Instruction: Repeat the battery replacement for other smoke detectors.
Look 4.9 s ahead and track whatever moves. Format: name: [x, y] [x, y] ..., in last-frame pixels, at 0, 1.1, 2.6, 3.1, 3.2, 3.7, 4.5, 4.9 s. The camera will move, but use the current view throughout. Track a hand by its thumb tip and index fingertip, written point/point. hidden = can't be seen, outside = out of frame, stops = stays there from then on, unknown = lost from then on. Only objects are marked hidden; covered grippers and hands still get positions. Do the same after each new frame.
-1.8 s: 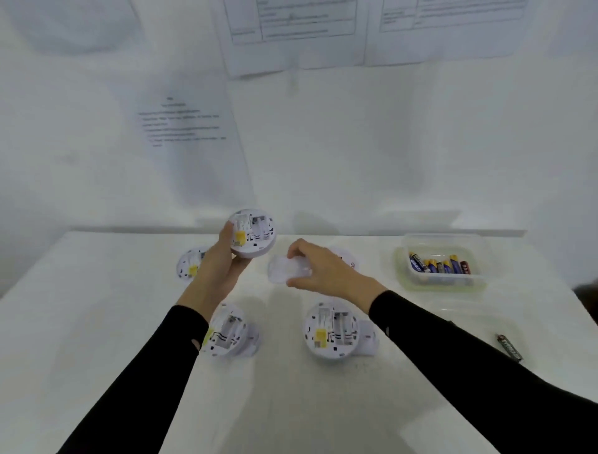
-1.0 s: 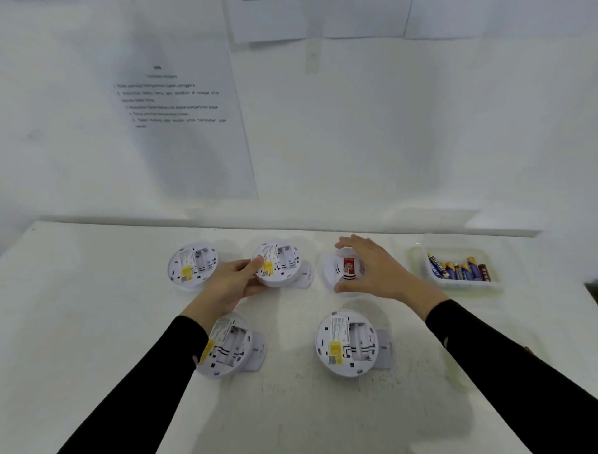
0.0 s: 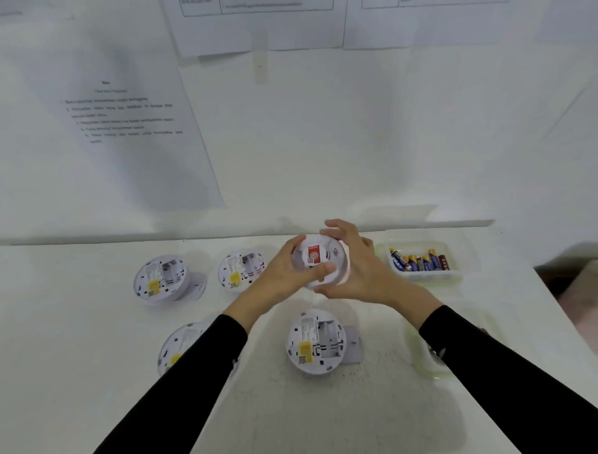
white round smoke detector: [319, 259] [482, 333] [464, 329] [420, 299] [425, 304] [431, 315] [439, 312] [423, 307]
white mounting plate: hidden [460, 316] [452, 319] [456, 414] [440, 438] [430, 431] stops
black AA battery: hidden hidden hidden [411, 299] [416, 304] [422, 315] [432, 312] [463, 301]
black AA battery: hidden hidden hidden [406, 292] [410, 296] [416, 307] [424, 305] [413, 299]
left hand: [335, 263]/[306, 235] [426, 279]/[463, 284] [418, 272]/[461, 287] [386, 257]/[409, 261] [392, 261]/[418, 266] [396, 272]/[428, 275] [392, 270]/[417, 266] [379, 270]/[409, 271]
right hand: [315, 292]/[326, 224] [453, 339]/[460, 284] [456, 357]/[441, 288] [467, 447]/[441, 380] outside/[431, 408] [462, 381]/[458, 361] [460, 301]/[440, 291] [452, 301]/[464, 301]

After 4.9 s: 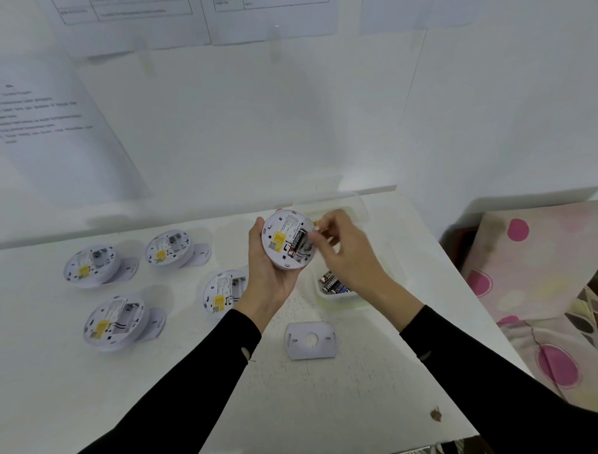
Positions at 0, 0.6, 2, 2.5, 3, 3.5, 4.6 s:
white round smoke detector: [289, 239] [286, 235] [295, 239] [286, 242] [274, 238] [260, 242] [241, 238]
white mounting plate: [310, 341] [310, 341] [310, 341] [310, 341] [310, 341] [300, 343] [269, 241]
black AA battery: [297, 242] [293, 238] [302, 241] [359, 248] hidden hidden hidden
left hand: [265, 221]/[294, 221] [262, 216]/[292, 216] [271, 218]/[304, 220] [263, 222]/[293, 222] [249, 219]/[287, 218] [244, 222]/[265, 225] [228, 237]/[233, 244]
right hand: [312, 232]/[320, 230] [313, 238]/[317, 226] [304, 247]/[295, 223] [336, 245]/[337, 245] [301, 308]/[302, 307] [301, 359]/[289, 333] [272, 249]/[267, 225]

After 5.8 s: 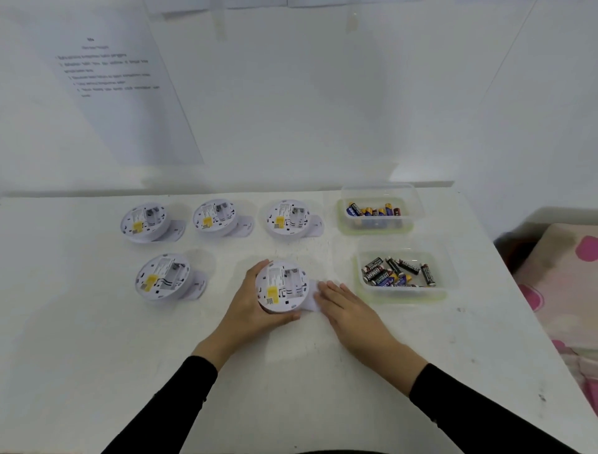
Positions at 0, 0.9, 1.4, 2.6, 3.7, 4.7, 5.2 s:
white round smoke detector: [282, 286] [305, 298] [305, 298] [299, 289] [305, 240] [305, 221] [303, 218]
white mounting plate: [314, 296] [329, 308] stops
black AA battery: hidden hidden hidden [322, 278] [316, 236] [312, 223] [311, 220]
left hand: [299, 319]/[272, 262] [322, 328]/[293, 270] [322, 328]/[293, 271] [318, 320]/[288, 262] [288, 222]/[297, 215] [287, 204]/[295, 199] [288, 202]/[296, 198]
right hand: [332, 321]/[319, 299] [355, 216]/[366, 211] [364, 206]/[357, 198] [331, 287]/[325, 269] [318, 255]/[317, 242] [351, 204]/[367, 205] [354, 184]/[349, 181]

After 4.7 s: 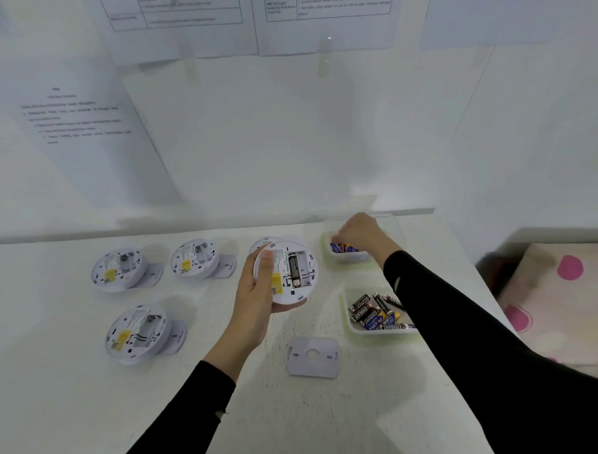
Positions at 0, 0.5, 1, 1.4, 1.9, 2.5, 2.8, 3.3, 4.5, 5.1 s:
white round smoke detector: [286, 271] [285, 268] [293, 272] [292, 273] [287, 268] [267, 277] [270, 279] [300, 292] [302, 283] [296, 287]
white mounting plate: [313, 357] [313, 357] [313, 357] [313, 357] [313, 357] [311, 360] [313, 360] [299, 296] [303, 283] [297, 290]
black AA battery: [294, 270] [293, 266] [302, 272] [301, 273] [296, 266] [274, 275] [278, 278] hidden hidden hidden
blue and yellow AA battery: [340, 247] [338, 240] [322, 252] [313, 271] [304, 263] [284, 276] [288, 279] hidden hidden hidden
left hand: [267, 252]/[276, 244] [268, 249]/[277, 243] [278, 252]/[287, 245] [277, 252]/[285, 246] [268, 250]/[277, 243] [284, 290]/[258, 261] [288, 291]/[263, 260] [263, 259]/[302, 266] [292, 300]/[289, 262] [277, 288]/[284, 266]
right hand: [334, 240]/[351, 242] [336, 225]/[330, 221] [332, 254]/[307, 239] [310, 264]/[314, 258] [311, 271]/[303, 248] [315, 380]/[304, 340] [317, 379]/[307, 336] [307, 314]/[295, 272] [318, 267]/[312, 253] [316, 286]/[311, 255]

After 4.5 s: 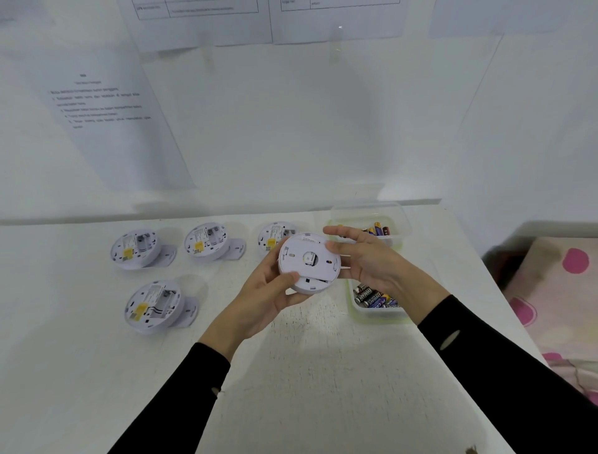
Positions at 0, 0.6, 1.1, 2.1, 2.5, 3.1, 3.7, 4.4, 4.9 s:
white round smoke detector: [309, 263] [303, 267] [278, 284] [276, 302] [271, 301] [282, 306] stops
white round smoke detector: [154, 306] [154, 306] [154, 306] [154, 306] [151, 305] [150, 307] [252, 262] [302, 247] [304, 245]
white mounting plate: [188, 312] [188, 312] [188, 312] [188, 312] [188, 312] [188, 312] [311, 334] [320, 337] [320, 337]
left hand: [300, 275]/[298, 241] [286, 264]/[293, 246] [261, 275]/[260, 261] [189, 304]/[199, 295] [177, 312]/[135, 292] [167, 321]/[121, 294] [272, 280]/[248, 247] [286, 231]/[291, 226] [282, 232]/[294, 224]
right hand: [325, 246]/[320, 232] [323, 263]/[318, 235] [287, 313]/[295, 273] [276, 332]/[271, 279] [261, 330]/[254, 273] [175, 328]/[179, 294] [322, 354]/[319, 323] [360, 223]/[349, 222] [343, 231]/[345, 226]

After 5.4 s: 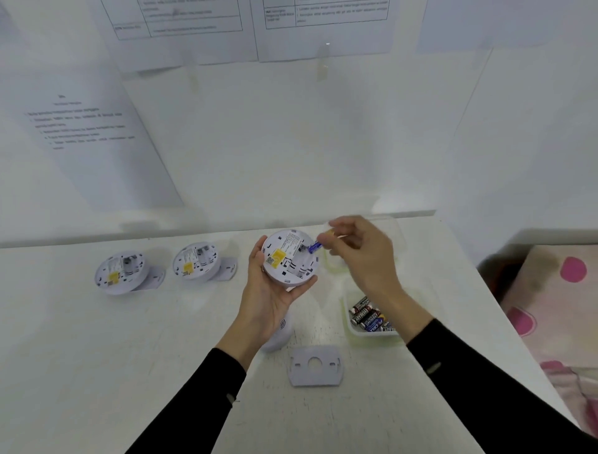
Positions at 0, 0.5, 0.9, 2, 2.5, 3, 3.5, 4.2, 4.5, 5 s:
white round smoke detector: [291, 257] [293, 260] [298, 256] [281, 256] [284, 254] [275, 262] [257, 285] [280, 301] [282, 298] [282, 295]
white mounting plate: [315, 366] [315, 366] [315, 366] [315, 366] [315, 366] [315, 366] [307, 369] [280, 296] [283, 292] [284, 290]
blue and yellow AA battery: [315, 247] [310, 251] [306, 254] [289, 257] [292, 255] [281, 264] [266, 285] hidden hidden hidden
red AA battery: hidden [339, 251] [339, 251] [323, 228] [300, 263] [290, 269] [273, 292] hidden hidden hidden
left hand: [268, 249]/[277, 237] [266, 252]/[278, 241] [274, 252]/[288, 237] [257, 251]/[266, 238] [261, 250]/[268, 235] [249, 256]/[259, 244] [233, 276]/[245, 264] [265, 288]/[266, 268] [266, 288]/[267, 268] [260, 284]/[268, 267]
right hand: [321, 237]/[329, 227] [302, 279]/[297, 271] [295, 270]/[323, 245] [329, 215]/[339, 215] [302, 246]/[306, 248] [309, 289]/[306, 267] [305, 385]/[303, 354] [273, 320]/[284, 274] [303, 277]/[296, 271] [302, 288]/[294, 273]

